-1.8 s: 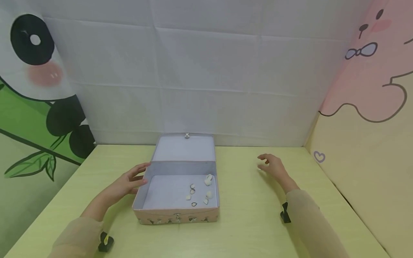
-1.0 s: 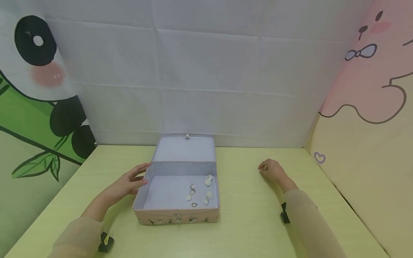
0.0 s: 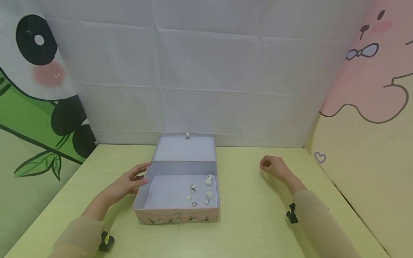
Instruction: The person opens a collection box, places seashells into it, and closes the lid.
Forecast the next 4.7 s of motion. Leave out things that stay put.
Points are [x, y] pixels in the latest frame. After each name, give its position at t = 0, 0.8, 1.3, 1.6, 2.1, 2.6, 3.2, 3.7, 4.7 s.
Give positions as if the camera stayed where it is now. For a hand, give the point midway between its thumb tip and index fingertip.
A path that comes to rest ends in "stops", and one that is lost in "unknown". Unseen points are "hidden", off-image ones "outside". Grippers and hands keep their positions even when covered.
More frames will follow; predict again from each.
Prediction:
small white seashell: [260, 166] [247, 159] [230, 164] [218, 169] [203, 180] [199, 189] stops
right hand: [255, 166] [241, 159] [225, 164] [214, 169] [199, 179] [200, 179] [211, 176] stops

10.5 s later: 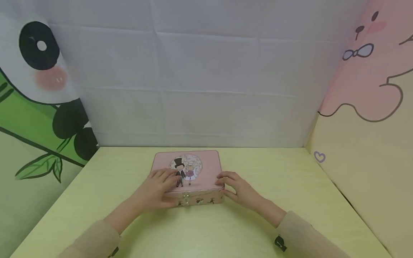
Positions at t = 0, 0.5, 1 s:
left hand: [174, 190] [184, 191] [184, 191]

